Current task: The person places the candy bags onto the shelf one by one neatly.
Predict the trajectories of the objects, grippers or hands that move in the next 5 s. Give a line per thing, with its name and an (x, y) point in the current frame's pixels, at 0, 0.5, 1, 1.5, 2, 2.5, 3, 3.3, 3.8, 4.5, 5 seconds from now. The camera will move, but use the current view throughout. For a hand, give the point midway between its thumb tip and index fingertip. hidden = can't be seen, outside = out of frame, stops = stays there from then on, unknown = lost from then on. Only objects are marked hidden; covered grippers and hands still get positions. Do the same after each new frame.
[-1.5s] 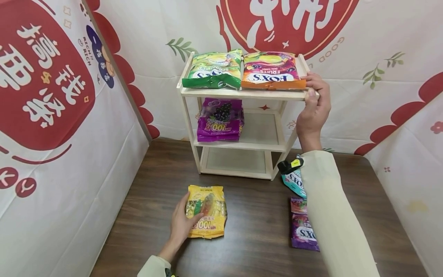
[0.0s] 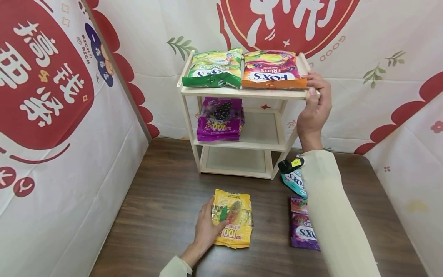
yellow mango candy bag: (232, 218) (232, 217) (232, 218) (232, 218) (234, 217) (234, 217) (236, 206) (236, 194) (237, 175) (249, 142) (264, 138)
left hand: (228, 208) (229, 214) (228, 214) (227, 212) (229, 211) (231, 211) (231, 202) (231, 192) (229, 174) (242, 140) (262, 132)

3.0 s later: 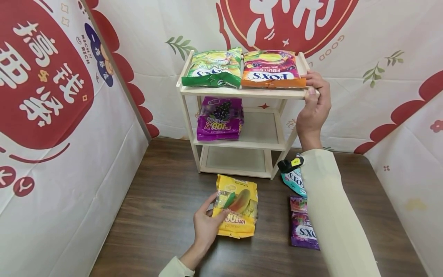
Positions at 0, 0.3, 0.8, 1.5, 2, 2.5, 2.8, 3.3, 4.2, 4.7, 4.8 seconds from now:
yellow mango candy bag: (235, 205) (236, 194) (237, 174) (249, 142) (264, 137) (267, 136) stops
left hand: (231, 201) (231, 191) (229, 173) (241, 140) (261, 132) (265, 130) (264, 129) (263, 126) (278, 151) (282, 155) (281, 154)

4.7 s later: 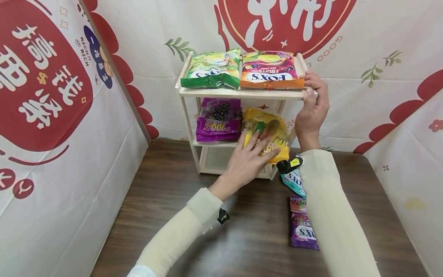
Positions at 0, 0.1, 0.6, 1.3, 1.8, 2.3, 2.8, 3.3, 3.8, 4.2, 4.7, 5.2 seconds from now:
yellow mango candy bag: (266, 134) (266, 134) (264, 134) (264, 132) (264, 128) (263, 128) (263, 129) (264, 123) stops
left hand: (281, 155) (280, 154) (280, 153) (278, 146) (278, 140) (280, 148) (279, 157) (278, 149) (278, 145) (278, 147) (266, 148) (213, 103)

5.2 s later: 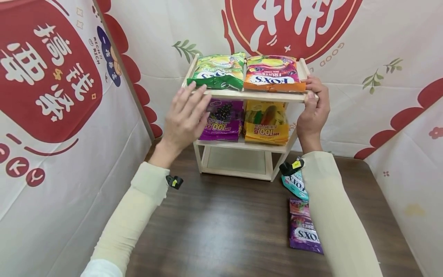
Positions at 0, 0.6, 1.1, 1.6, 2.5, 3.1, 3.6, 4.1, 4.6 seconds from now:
left hand: (218, 103) (218, 94) (218, 86) (220, 92) stops
right hand: (313, 90) (313, 90) (312, 90) (312, 89) (335, 127) (326, 187) (336, 218) (324, 225) (326, 228)

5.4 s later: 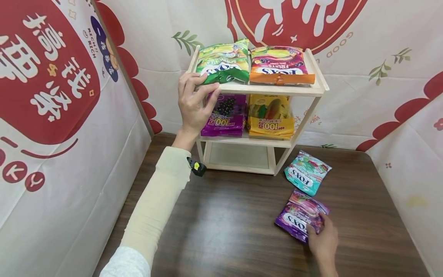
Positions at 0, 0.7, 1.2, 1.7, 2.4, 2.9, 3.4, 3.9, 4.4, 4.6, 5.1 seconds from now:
purple Fox's berries candy bag: (302, 216) (285, 212) (270, 208) (254, 206) (239, 205) (232, 204) (232, 203) (229, 202) (228, 203) stops
right hand: (323, 220) (304, 214) (288, 208) (273, 204) (255, 201) (249, 200) (253, 201) (247, 197) stops

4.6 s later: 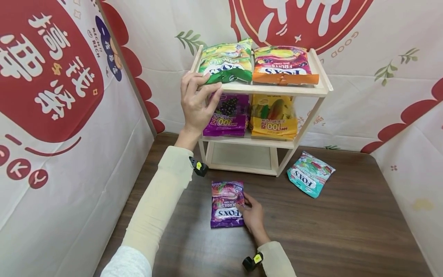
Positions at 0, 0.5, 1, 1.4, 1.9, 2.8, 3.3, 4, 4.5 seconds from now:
purple Fox's berries candy bag: (228, 204) (226, 205) (226, 204) (226, 202) (227, 195) (227, 180) (225, 175) stops
right hand: (247, 199) (247, 199) (246, 198) (247, 196) (248, 190) (246, 175) (244, 169) (244, 168) (233, 178)

